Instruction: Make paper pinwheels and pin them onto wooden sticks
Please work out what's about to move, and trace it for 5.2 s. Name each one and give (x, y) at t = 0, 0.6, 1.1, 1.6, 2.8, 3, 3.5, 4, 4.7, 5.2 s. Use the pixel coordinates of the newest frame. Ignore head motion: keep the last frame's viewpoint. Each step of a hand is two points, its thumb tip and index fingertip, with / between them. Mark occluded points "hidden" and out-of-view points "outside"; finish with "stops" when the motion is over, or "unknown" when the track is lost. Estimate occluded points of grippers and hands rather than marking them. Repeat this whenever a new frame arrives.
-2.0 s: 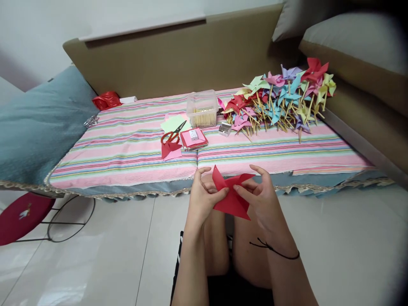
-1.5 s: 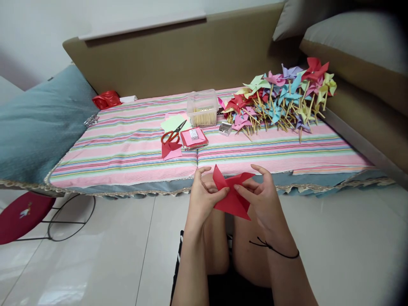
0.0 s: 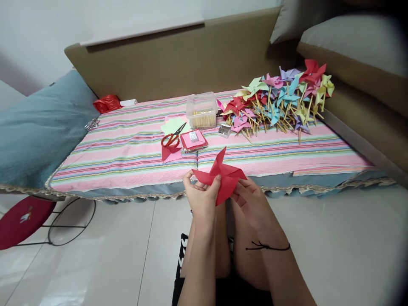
red paper pinwheel: (220, 176) (227, 179) (223, 176) (219, 177) (228, 177) (228, 176) (228, 176) (232, 177) (233, 178) (229, 188)
left hand: (221, 174)/(197, 171) (227, 178)/(204, 171) (222, 175)/(200, 174) (218, 175)/(196, 176) (228, 177)/(210, 178) (229, 177)/(210, 179) (228, 176)/(210, 178) (232, 178)/(212, 178) (234, 178)/(212, 177) (229, 187)/(209, 170)
right hand: (234, 181)/(229, 176) (232, 181)/(233, 177) (242, 176)/(247, 174) (234, 180)/(237, 181) (237, 181)/(238, 176) (237, 179)/(248, 175) (235, 176)/(263, 166) (240, 177)/(263, 165) (239, 178)/(260, 164) (231, 189)/(245, 168)

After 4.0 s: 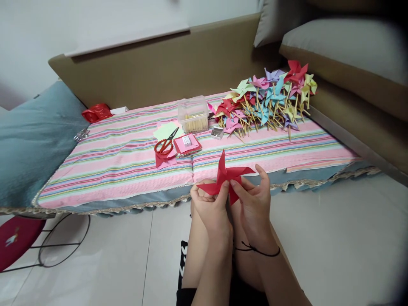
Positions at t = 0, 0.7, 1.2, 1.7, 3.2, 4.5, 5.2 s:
red paper pinwheel: (226, 180) (226, 182) (224, 192) (224, 193) (218, 188) (196, 130) (194, 130)
left hand: (226, 181)/(206, 183) (227, 182)/(206, 182) (223, 191)/(203, 175) (225, 192)/(204, 177) (219, 186)/(204, 175) (196, 127)/(186, 129) (194, 127)/(185, 129)
right hand: (233, 180)/(256, 166) (233, 182)/(253, 166) (226, 193)/(239, 170) (225, 192)/(238, 169) unknown

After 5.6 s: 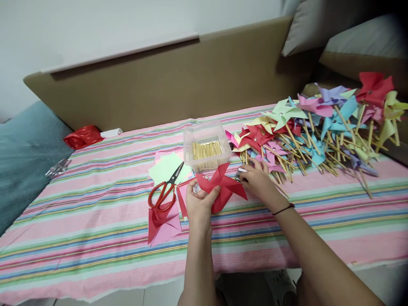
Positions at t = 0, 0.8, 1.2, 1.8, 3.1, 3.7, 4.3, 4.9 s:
red paper pinwheel: (219, 186) (213, 184) (215, 185) (225, 187) (245, 193) stops
left hand: (221, 185)/(201, 180) (214, 183)/(194, 180) (217, 184)/(195, 180) (227, 185)/(204, 180) (250, 193)/(223, 181) (250, 193)/(224, 182) (248, 192)/(224, 182) (249, 194)/(227, 181)
right hand: (242, 179)/(241, 185) (247, 184)/(246, 189) (249, 201)/(246, 204) (259, 184)/(262, 180) (250, 196)/(250, 195) stops

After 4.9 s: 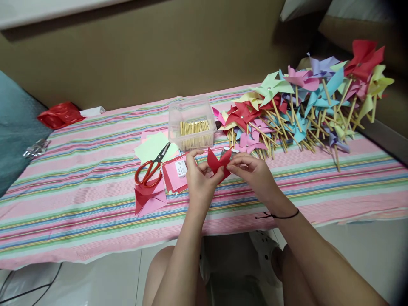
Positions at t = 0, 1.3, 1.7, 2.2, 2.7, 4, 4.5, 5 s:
red paper pinwheel: (221, 166) (223, 170) (224, 170) (224, 167) (216, 167) (204, 189) (182, 174) (196, 175)
wooden stick: hidden hidden hidden hidden hidden hidden (212, 143) (209, 164)
left hand: (224, 168)/(205, 156) (226, 169)/(207, 155) (226, 171)/(208, 155) (226, 166)/(208, 154) (219, 166)/(200, 154) (202, 204)/(195, 161) (176, 172)/(170, 153) (192, 164)/(183, 149)
right hand: (226, 166)/(229, 168) (226, 168)/(242, 138) (226, 168)/(242, 138) (228, 168)/(240, 142) (229, 163)/(233, 147) (182, 128)/(186, 130) (206, 138)/(202, 136) (215, 167)/(208, 168)

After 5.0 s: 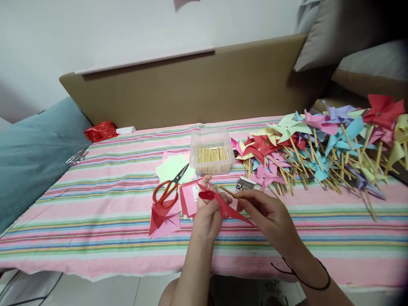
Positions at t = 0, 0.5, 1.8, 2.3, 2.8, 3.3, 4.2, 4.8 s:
red paper pinwheel: (222, 206) (222, 207) (221, 203) (226, 199) (228, 203) (227, 205) (207, 183) (211, 182)
left hand: (221, 196)/(209, 177) (225, 194)/(204, 170) (223, 188)/(202, 167) (226, 192)/(201, 166) (225, 192)/(200, 168) (223, 192)/(198, 167) (211, 182)/(190, 179) (214, 182)/(196, 175)
right hand: (240, 200)/(233, 200) (244, 201)/(236, 199) (243, 201)/(235, 193) (246, 201)/(237, 193) (252, 202)/(237, 196) (248, 205)/(235, 197) (243, 203)/(238, 205) (247, 200)/(244, 203)

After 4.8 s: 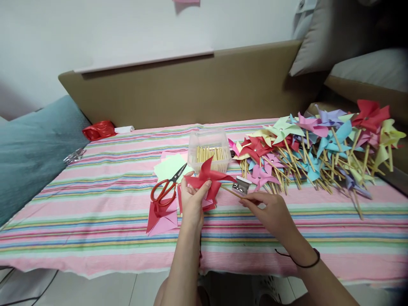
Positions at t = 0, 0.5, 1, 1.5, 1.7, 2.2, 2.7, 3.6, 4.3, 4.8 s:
red paper pinwheel: (208, 180) (216, 169) (216, 170) (216, 170) (218, 169) (257, 139) (382, 108) (343, 112) stops
wooden stick: (231, 192) (235, 188) (231, 194) (232, 194) (233, 194) (266, 169) (406, 133) hidden hidden hidden
silver thumbtack: hidden (216, 169) (216, 169) (216, 171) (218, 169) (258, 137) hidden hidden hidden hidden
left hand: (211, 180)/(193, 173) (217, 182)/(206, 176) (226, 181)/(217, 179) (224, 181)/(213, 177) (224, 181)/(215, 177) (231, 175)/(221, 171) (243, 175)/(233, 170) (227, 168)/(220, 167) (199, 200)/(190, 186) (196, 197)/(188, 187)
right hand: (242, 198)/(239, 201) (241, 198)/(240, 202) (235, 205)/(234, 209) (237, 206)/(237, 212) (237, 206)/(236, 212) (272, 180)/(266, 184) outside/(401, 150) outside (213, 197)/(212, 195) (207, 197)/(211, 191)

